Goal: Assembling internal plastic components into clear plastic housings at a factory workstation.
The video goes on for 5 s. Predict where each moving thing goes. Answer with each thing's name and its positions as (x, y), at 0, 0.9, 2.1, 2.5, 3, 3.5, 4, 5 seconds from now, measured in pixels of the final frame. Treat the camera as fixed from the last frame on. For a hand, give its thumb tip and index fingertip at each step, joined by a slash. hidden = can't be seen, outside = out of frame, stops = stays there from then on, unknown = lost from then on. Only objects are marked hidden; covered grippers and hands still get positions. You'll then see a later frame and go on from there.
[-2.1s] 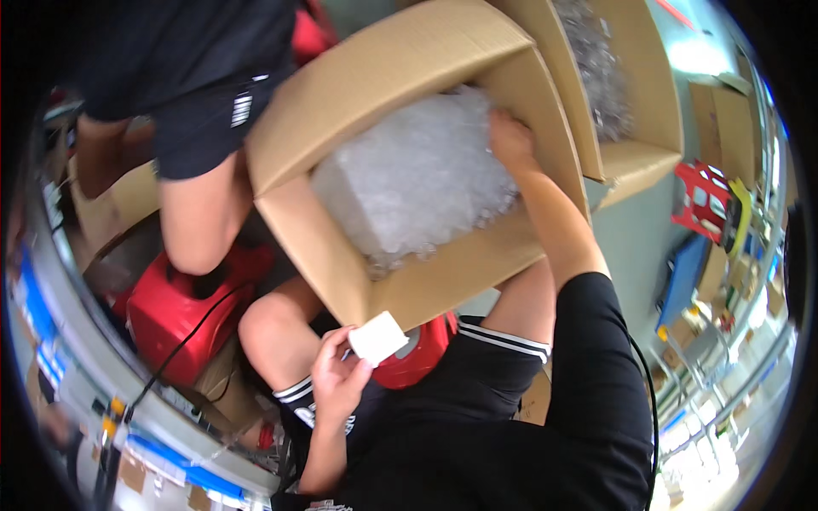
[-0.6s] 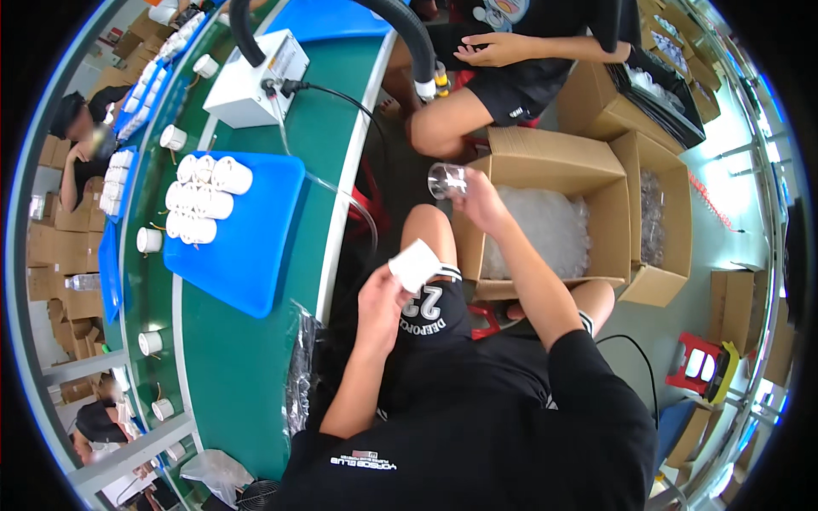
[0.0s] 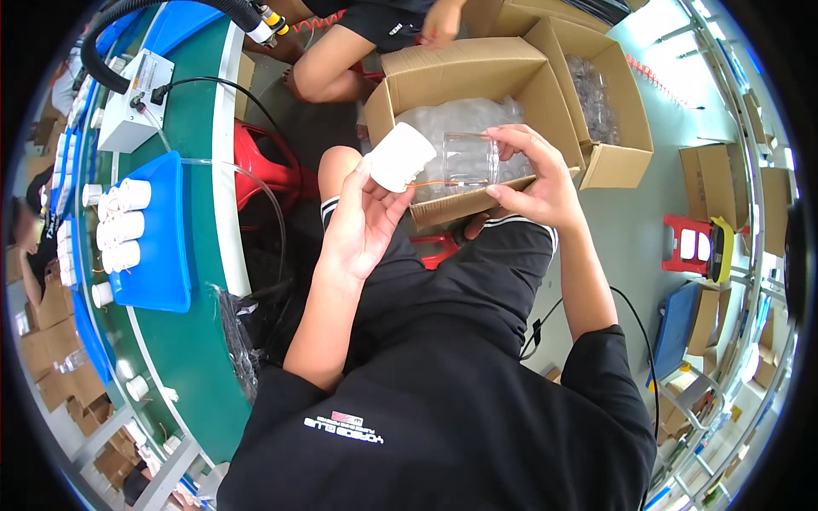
white cylindrical component with wire: (399, 157) (445, 200) (453, 207) (456, 208) (451, 212) (449, 209) (446, 211) (463, 243)
clear plastic housing: (470, 160) (456, 199) (459, 205) (462, 207) (457, 211) (454, 208) (449, 211) (466, 242)
left hand: (359, 160)/(389, 154) (407, 187)/(435, 192) (426, 213)/(428, 195) (440, 225)/(428, 193) (424, 222)/(423, 198) (423, 219)/(423, 200) (416, 216)/(421, 197) (440, 275)/(435, 203)
right hand: (495, 189)/(491, 132) (482, 218)/(464, 167) (485, 237)/(475, 172) (473, 235)/(478, 174) (480, 226)/(475, 179) (487, 219)/(473, 175) (488, 218)/(474, 180) (493, 268)/(494, 218)

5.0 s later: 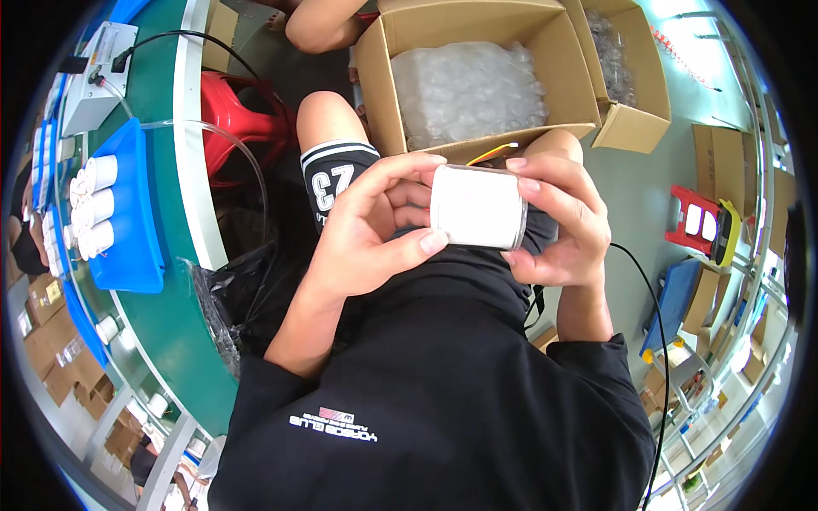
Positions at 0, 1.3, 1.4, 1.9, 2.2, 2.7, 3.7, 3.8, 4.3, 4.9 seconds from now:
white cylindrical component with wire: (476, 207) (467, 222) (470, 225) (461, 242) (457, 227) (454, 233) (467, 255) (466, 261) (470, 259) (128, 329)
clear plastic housing: (479, 207) (471, 222) (474, 225) (467, 242) (461, 226) (459, 232) (471, 255) (470, 261) (474, 259) (129, 327)
left hand: (445, 246)/(440, 155) (441, 267)/(439, 178) (441, 270)/(438, 185) (433, 278)/(433, 208) (422, 262)/(433, 201) (424, 270)/(429, 204) (433, 295)/(437, 228) (432, 300)/(437, 234) (434, 296)/(441, 232) (144, 351)/(116, 331)
right hand: (509, 238)/(520, 180) (493, 263)/(503, 176) (493, 266)/(501, 177) (496, 279)/(497, 193) (488, 248)/(482, 185) (507, 258)/(485, 190) (486, 297)/(487, 214) (486, 301)/(486, 220) (490, 299)/(488, 218) (423, 215)/(401, 139)

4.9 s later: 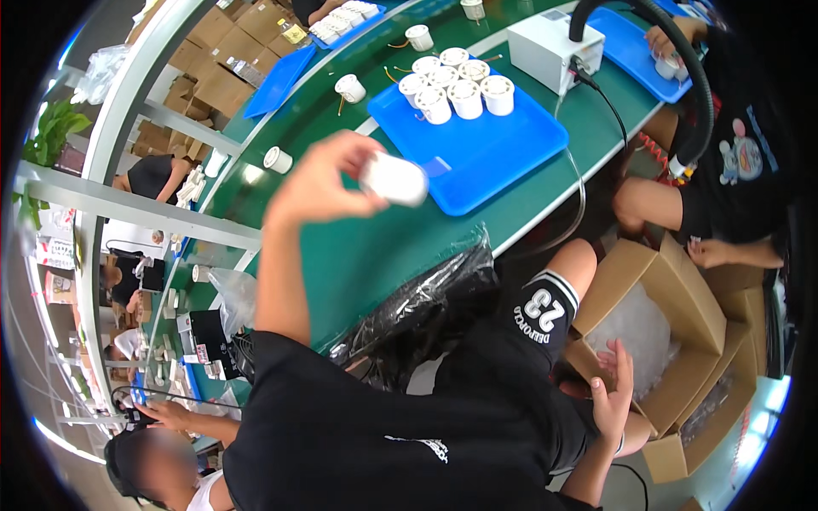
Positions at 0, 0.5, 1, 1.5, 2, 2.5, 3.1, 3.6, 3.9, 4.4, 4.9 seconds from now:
white cylindrical component with wire: (394, 179) (307, 134) hidden hidden hidden hidden hidden hidden hidden hidden hidden
clear plastic housing: (396, 180) (307, 134) hidden hidden hidden hidden hidden hidden hidden hidden hidden
white cylindrical component with wire: (433, 105) (433, 105) (419, 107) (412, 81) (614, 290) (623, 265) (653, 177) (655, 205) (643, 182) (582, 262) (582, 261)
clear plastic housing: hidden hidden hidden hidden hidden hidden (650, 354) (641, 335) (650, 312) (627, 189) (642, 185)
left hand: (380, 203)/(380, 161) (308, 129)/(295, 113) (415, 101)/(406, 83) (408, 82)/(385, 56) (591, 300)/(604, 267) (607, 272)/(612, 245) (642, 165)/(639, 166) (645, 210)/(645, 186) (621, 175)/(629, 178) (556, 253)/(574, 256) (557, 254)/(573, 253)
right hand: (588, 382)/(618, 341) (577, 367)/(589, 344) (578, 371)/(591, 357) (627, 377)/(630, 376) (607, 388)/(610, 382) (620, 376)/(633, 368) (645, 360)/(655, 360) (640, 344)/(648, 342) (656, 318)/(656, 311) (645, 201)/(632, 190) (654, 197)/(644, 187)

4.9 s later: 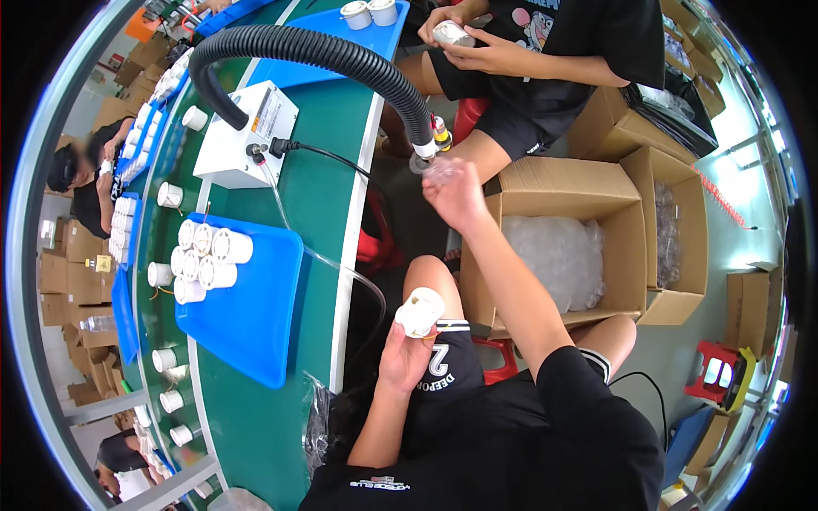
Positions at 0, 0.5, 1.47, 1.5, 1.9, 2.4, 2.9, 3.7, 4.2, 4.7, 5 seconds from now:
white cylindrical component with wire: (419, 312) (458, 299) (519, 351) (518, 351) (516, 347) (521, 394) (511, 398) (512, 351) (505, 339) (506, 342) (513, 351)
clear plastic housing: (433, 167) (534, 288) (559, 356) (558, 356) (554, 348) (541, 348) (513, 377) (548, 362) (561, 356) (538, 383) (531, 386)
left hand: (396, 323)/(412, 302) (431, 309)/(444, 289) (496, 359)/(499, 336) (498, 361)/(498, 335) (503, 366)/(491, 330) (501, 414)/(512, 372) (489, 425)/(503, 378) (496, 372)/(487, 337) (472, 346)/(494, 328) (493, 358)/(484, 334) (507, 377)/(484, 339)
right hand: (454, 165)/(437, 167) (554, 288)/(544, 264) (569, 373)/(577, 330) (568, 373)/(576, 331) (572, 351)/(563, 330) (557, 329)/(532, 349) (518, 353)/(507, 381) (563, 370)/(568, 342) (569, 371)/(582, 343) (539, 385)/(564, 402) (528, 402)/(560, 387)

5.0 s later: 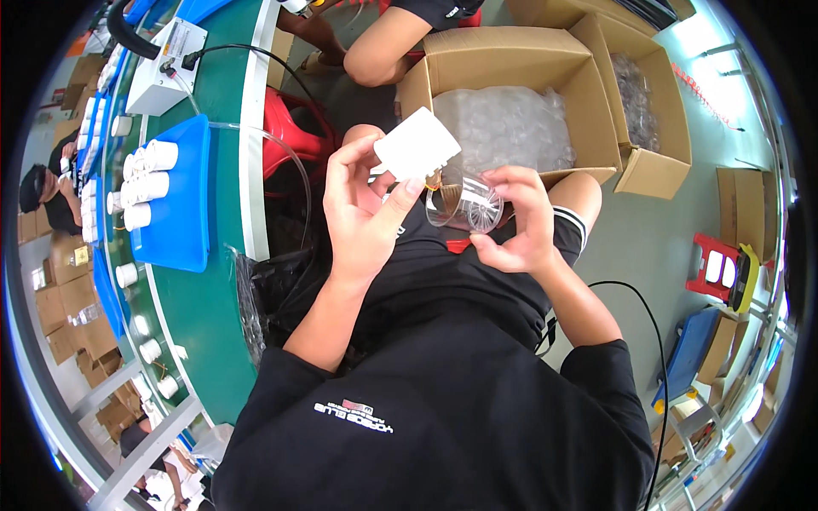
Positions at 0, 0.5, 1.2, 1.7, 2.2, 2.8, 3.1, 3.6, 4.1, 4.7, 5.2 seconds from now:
white cylindrical component with wire: (417, 147) (438, 169) (451, 188) (454, 192) (453, 197) (464, 222) (474, 228) (466, 238) (465, 236) (471, 245) (474, 245)
clear plastic housing: (464, 202) (481, 186) (467, 192) (458, 193) (456, 197) (469, 223) (479, 228) (470, 239) (468, 237) (476, 245) (477, 245)
left hand: (417, 181)/(377, 139) (430, 207)/(403, 143) (439, 202)/(433, 158) (436, 189)/(437, 178) (435, 195)/(439, 181) (445, 264)/(439, 195) (447, 267)/(440, 188) (440, 274)/(441, 194) (444, 275)/(445, 193) (447, 285)/(448, 205) (447, 288)/(448, 213)
right hand: (473, 232)/(499, 193) (515, 188)/(497, 164) (490, 167)/(471, 181) (477, 187)/(467, 183) (472, 202)/(469, 186) (491, 263)/(491, 188) (494, 270)/(506, 197) (498, 286)/(503, 201) (483, 269)/(506, 219) (488, 277)/(502, 213) (488, 270)/(505, 221)

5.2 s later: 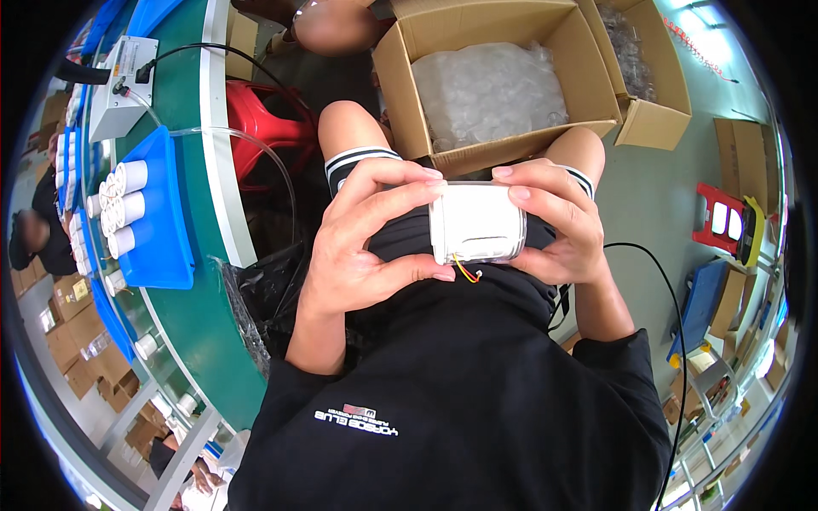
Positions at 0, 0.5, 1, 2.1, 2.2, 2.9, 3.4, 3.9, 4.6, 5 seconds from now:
white cylindrical component with wire: (476, 222) (478, 234) (484, 234) (149, 330) (149, 341) hidden hidden hidden hidden hidden
clear plastic housing: (479, 222) (482, 234) (488, 234) (149, 330) (149, 341) hidden hidden hidden hidden hidden
white cylindrical component with wire: (120, 241) (120, 241) (120, 241) (120, 241) (120, 241) (118, 219) (82, 283) (337, 120) (298, 39) (304, 35)
clear plastic housing: hidden hidden hidden hidden hidden hidden hidden hidden (476, 115) (514, 105)
left hand: (449, 275)/(440, 189) (451, 289)/(446, 192) (458, 285)/(458, 194) (148, 329)/(141, 334) (147, 332)/(133, 338) (134, 208)/(120, 214) (84, 271)/(67, 276) (334, 118)/(308, 85) (301, 50)/(288, 22) (287, 39)/(296, 36)
right hand: (494, 248)/(509, 191) (497, 271)/(505, 191) (502, 280)/(507, 193) (457, 175)/(442, 143) (443, 180)/(426, 151) (470, 157)/(467, 138) (514, 134)/(518, 126) (457, 164)/(476, 148) (471, 115)/(483, 108) (521, 101)/(524, 97)

